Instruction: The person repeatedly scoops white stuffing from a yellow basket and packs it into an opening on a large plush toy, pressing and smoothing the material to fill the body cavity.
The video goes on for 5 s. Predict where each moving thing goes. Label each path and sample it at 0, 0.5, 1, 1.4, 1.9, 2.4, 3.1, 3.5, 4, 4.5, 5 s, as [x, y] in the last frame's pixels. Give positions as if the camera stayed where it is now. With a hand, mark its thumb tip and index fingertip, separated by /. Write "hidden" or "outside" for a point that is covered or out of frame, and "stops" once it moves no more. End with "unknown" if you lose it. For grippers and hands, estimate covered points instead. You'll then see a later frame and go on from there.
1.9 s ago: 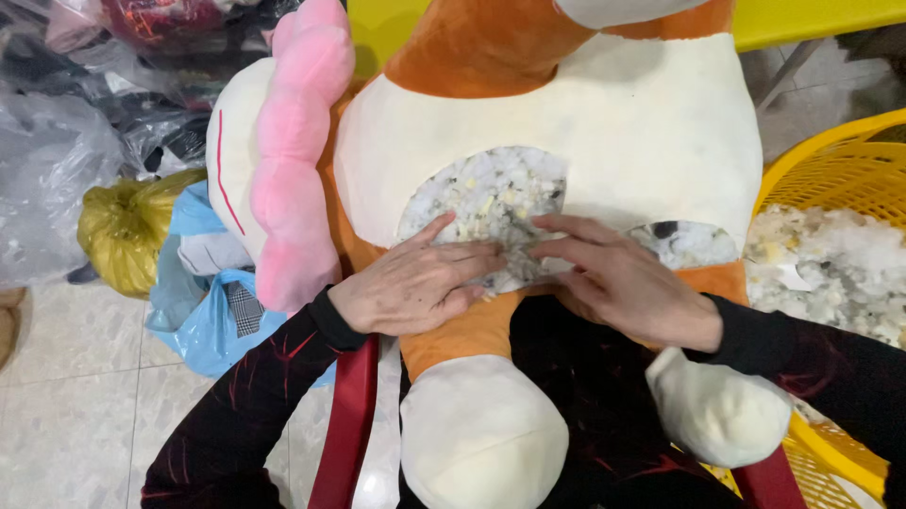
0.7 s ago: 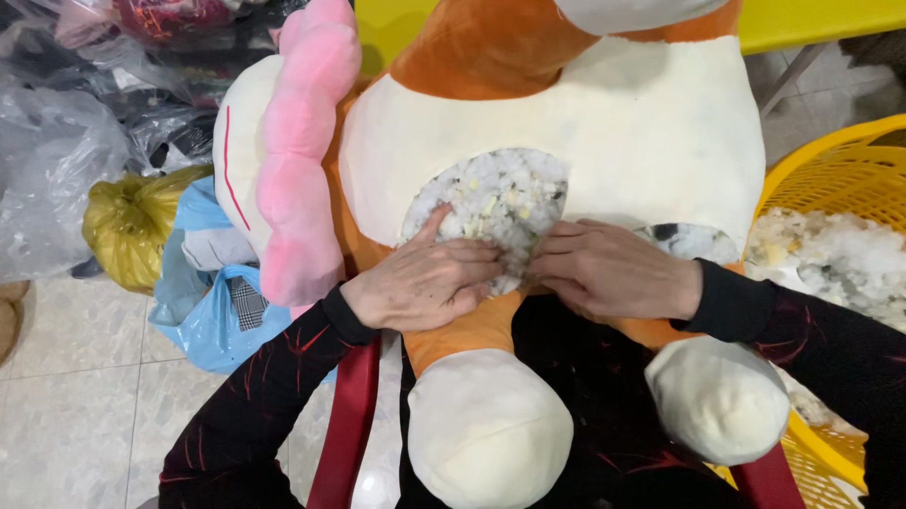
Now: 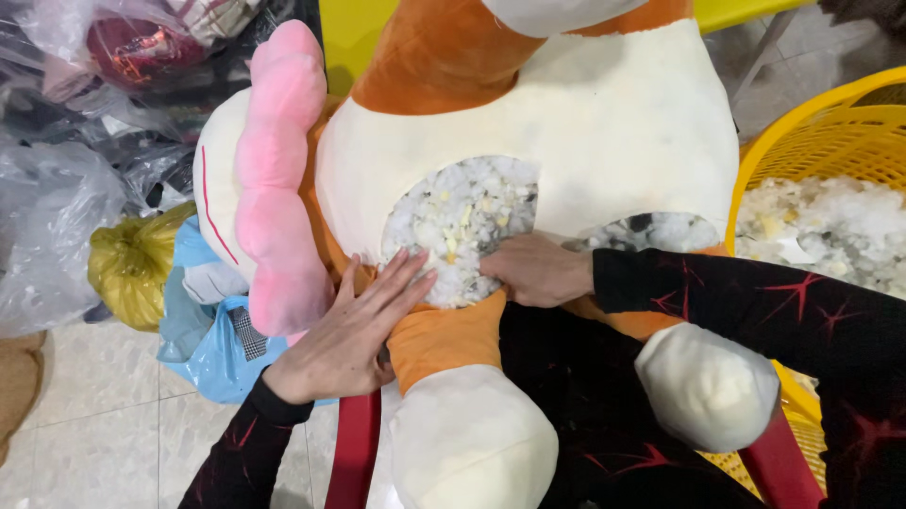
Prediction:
large orange and white plush toy: [493, 184] [485, 178] [486, 191] [474, 189] [462, 193] [466, 196] [443, 210] [439, 202] [468, 195] [478, 187] [479, 190]
left hand: [386, 356]/[432, 269] [415, 326]/[449, 258] [402, 347]/[414, 342] [397, 357]/[420, 324] [420, 366]/[346, 285] [465, 404]/[444, 354] [453, 408]/[475, 388] [453, 406]/[469, 379] [444, 396]/[455, 281] [436, 360]/[457, 308] [441, 365]/[461, 317]
right hand: [508, 287]/[504, 282] [517, 321]/[462, 249] [515, 311]/[480, 287] [515, 341]/[428, 266] [491, 322]/[411, 278] [494, 356]/[443, 333] [403, 309]/[377, 282] [446, 290]/[417, 243] [507, 311]/[447, 278] [550, 319]/[485, 285] [537, 374]/[484, 349]

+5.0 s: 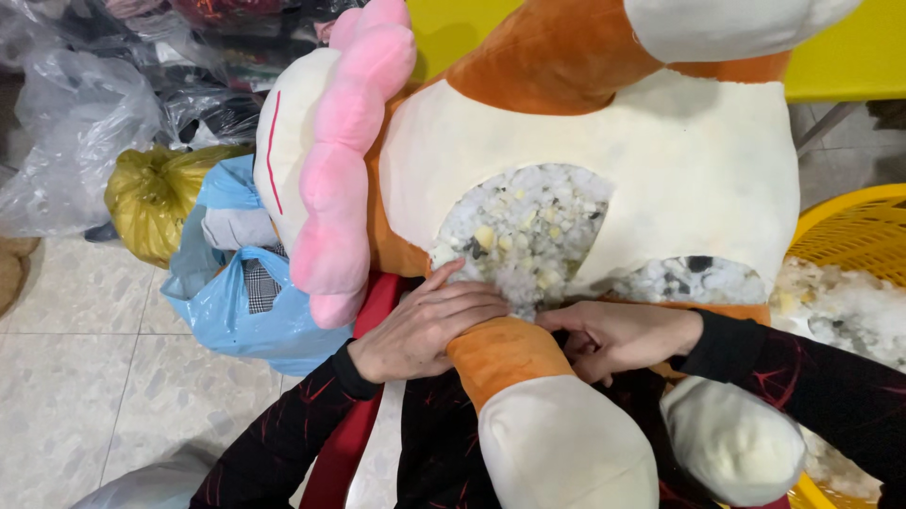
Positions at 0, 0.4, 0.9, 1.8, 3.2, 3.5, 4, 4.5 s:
left hand: [475, 353]/[509, 311] [485, 378]/[501, 282] [486, 370]/[520, 295] [474, 364]/[520, 290] [500, 301]/[532, 305] [480, 336]/[509, 319] [451, 360]/[498, 262] [472, 262]/[481, 241]
right hand: [571, 383]/[518, 348] [562, 295]/[543, 252] [544, 327]/[561, 341] [593, 385]/[542, 260] [632, 453]/[522, 418] [587, 361]/[514, 253] [572, 310]/[579, 309] [570, 296]/[531, 258]

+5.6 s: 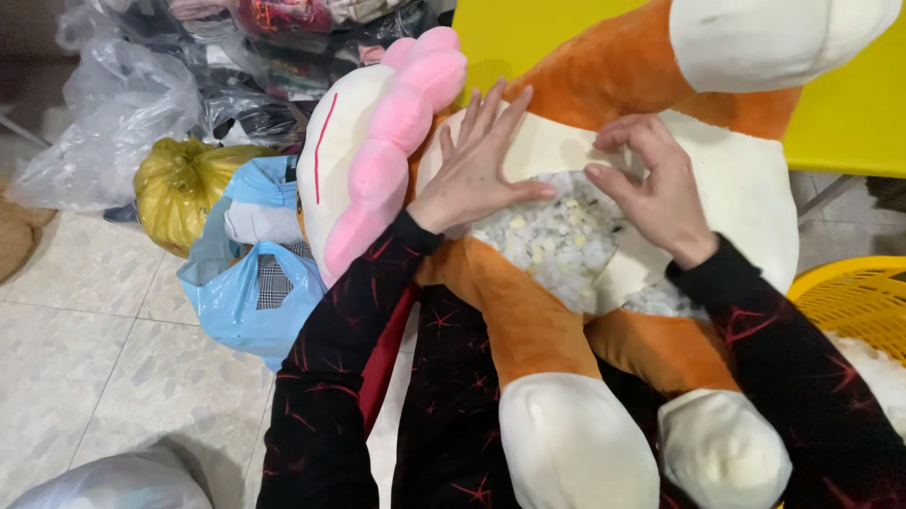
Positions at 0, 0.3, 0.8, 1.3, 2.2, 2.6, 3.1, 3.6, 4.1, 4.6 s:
large orange and white plush toy: [578, 198] [582, 197] [570, 201] [573, 212] [583, 203] [584, 205] [586, 206] [580, 192] [602, 193] [751, 212]
left hand: [545, 202]/[522, 89] [528, 227]/[558, 192] [535, 230]/[520, 176] [526, 232]/[512, 202] [514, 288]/[535, 274] [528, 310]/[547, 290] [520, 297]/[536, 286] [542, 228]/[554, 177] [538, 223]/[556, 194] [828, 368]/[899, 343]
right hand: [589, 176]/[598, 146] [585, 259]/[557, 212] [558, 219]/[572, 163] [569, 213]/[576, 170] [591, 306]/[560, 280] [563, 359]/[537, 311] [605, 265]/[613, 212] [578, 262]/[593, 196] [618, 274]/[598, 219] outside

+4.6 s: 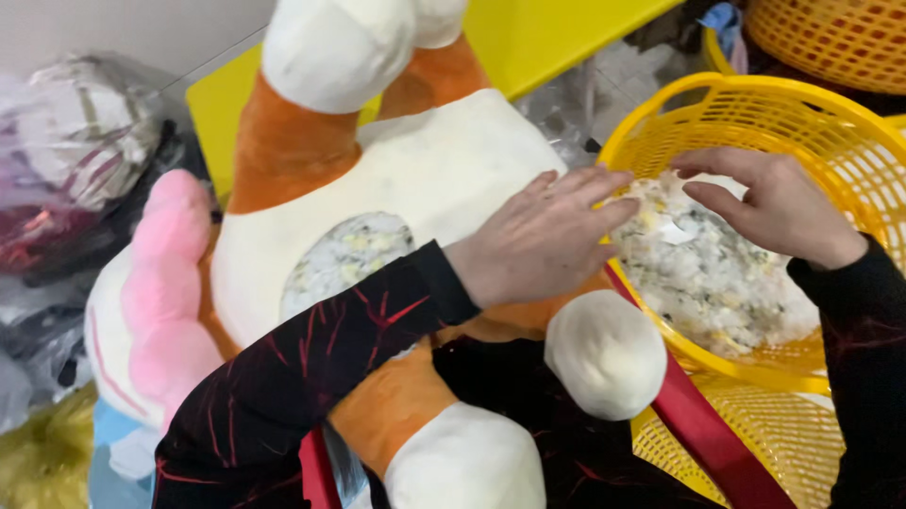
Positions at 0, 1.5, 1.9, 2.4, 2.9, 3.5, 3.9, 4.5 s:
large orange and white plush toy: [375, 233] [375, 233] [315, 258] [254, 280] [268, 290] [261, 293] [257, 295] [248, 306]
handful of white stuffing: hidden [614, 196] [364, 303] [341, 330] [353, 331] [329, 359] stops
left hand: [605, 256]/[633, 206] [613, 202]/[619, 151] [348, 317]/[330, 291] [283, 369]/[308, 332] [306, 372]/[327, 350] [332, 431]/[318, 374] [318, 417]/[312, 402] [310, 416]/[316, 380]
right hand: [694, 193]/[683, 165] [622, 230]/[605, 208] [399, 311]/[380, 275] [389, 330]/[369, 295] [377, 331]/[371, 311] [363, 401]/[355, 348] [348, 401]/[371, 375] [356, 384]/[363, 363]

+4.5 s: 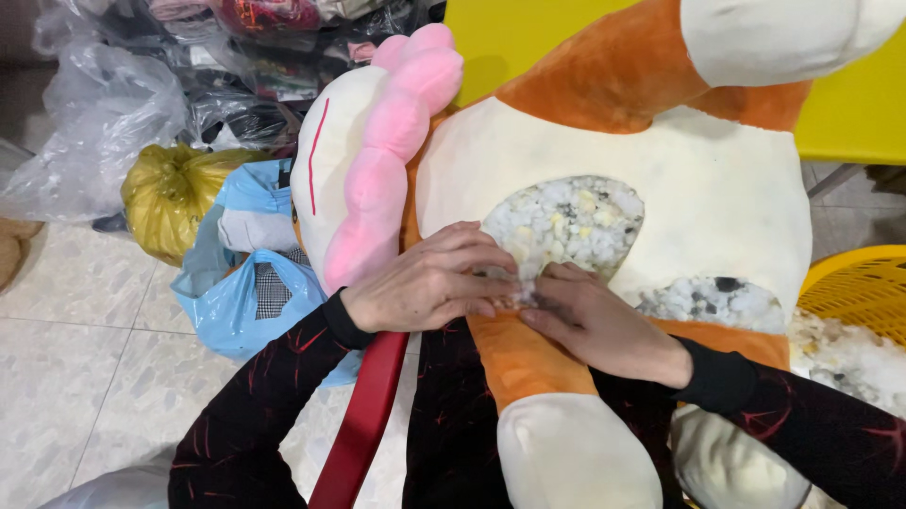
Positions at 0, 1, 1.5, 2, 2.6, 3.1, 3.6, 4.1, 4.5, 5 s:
large orange and white plush toy: [583, 202] [589, 204] [592, 201] [591, 201] [590, 199] [576, 212] [580, 204] [590, 209] [594, 199] [610, 193]
left hand: [493, 321]/[515, 296] [499, 301]/[495, 301] [523, 331]/[554, 287] [535, 323]/[538, 293] [492, 334]/[522, 291] [528, 337]/[530, 322] [451, 282]/[483, 243] [464, 291]/[473, 275] [511, 312]/[538, 272] [547, 308]/[543, 291]
right hand: [526, 319]/[529, 305] [549, 306]/[556, 285] [592, 354]/[568, 313] [553, 335]/[542, 273] [567, 311]/[556, 284] [546, 339]/[535, 303] [555, 328]/[518, 273] [548, 312]/[513, 271] [622, 322]/[610, 286] [590, 314]/[583, 299]

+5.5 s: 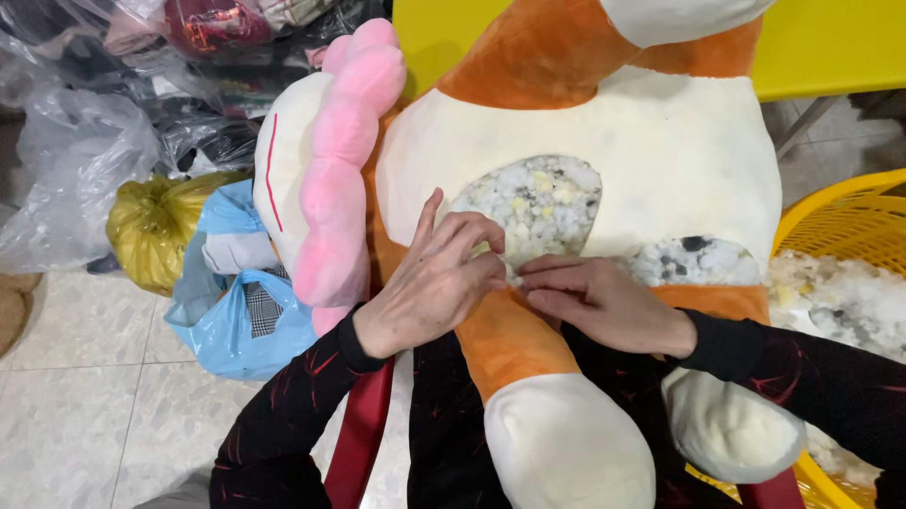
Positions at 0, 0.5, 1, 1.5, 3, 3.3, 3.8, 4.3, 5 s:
left hand: [495, 288]/[491, 285] [508, 275]/[503, 268] [484, 281]/[483, 275] [488, 288]/[488, 281] [491, 333]/[513, 266] [478, 326]/[497, 290] [488, 328]/[483, 322] [500, 327]/[513, 273] [480, 316]/[489, 271]
right hand: [536, 299]/[526, 295] [539, 308]/[529, 295] [584, 336]/[539, 284] [565, 365]/[528, 326] [552, 367]/[518, 272] [542, 363]/[519, 331] [556, 333]/[537, 274] [559, 374]/[513, 315] [584, 339]/[541, 248]

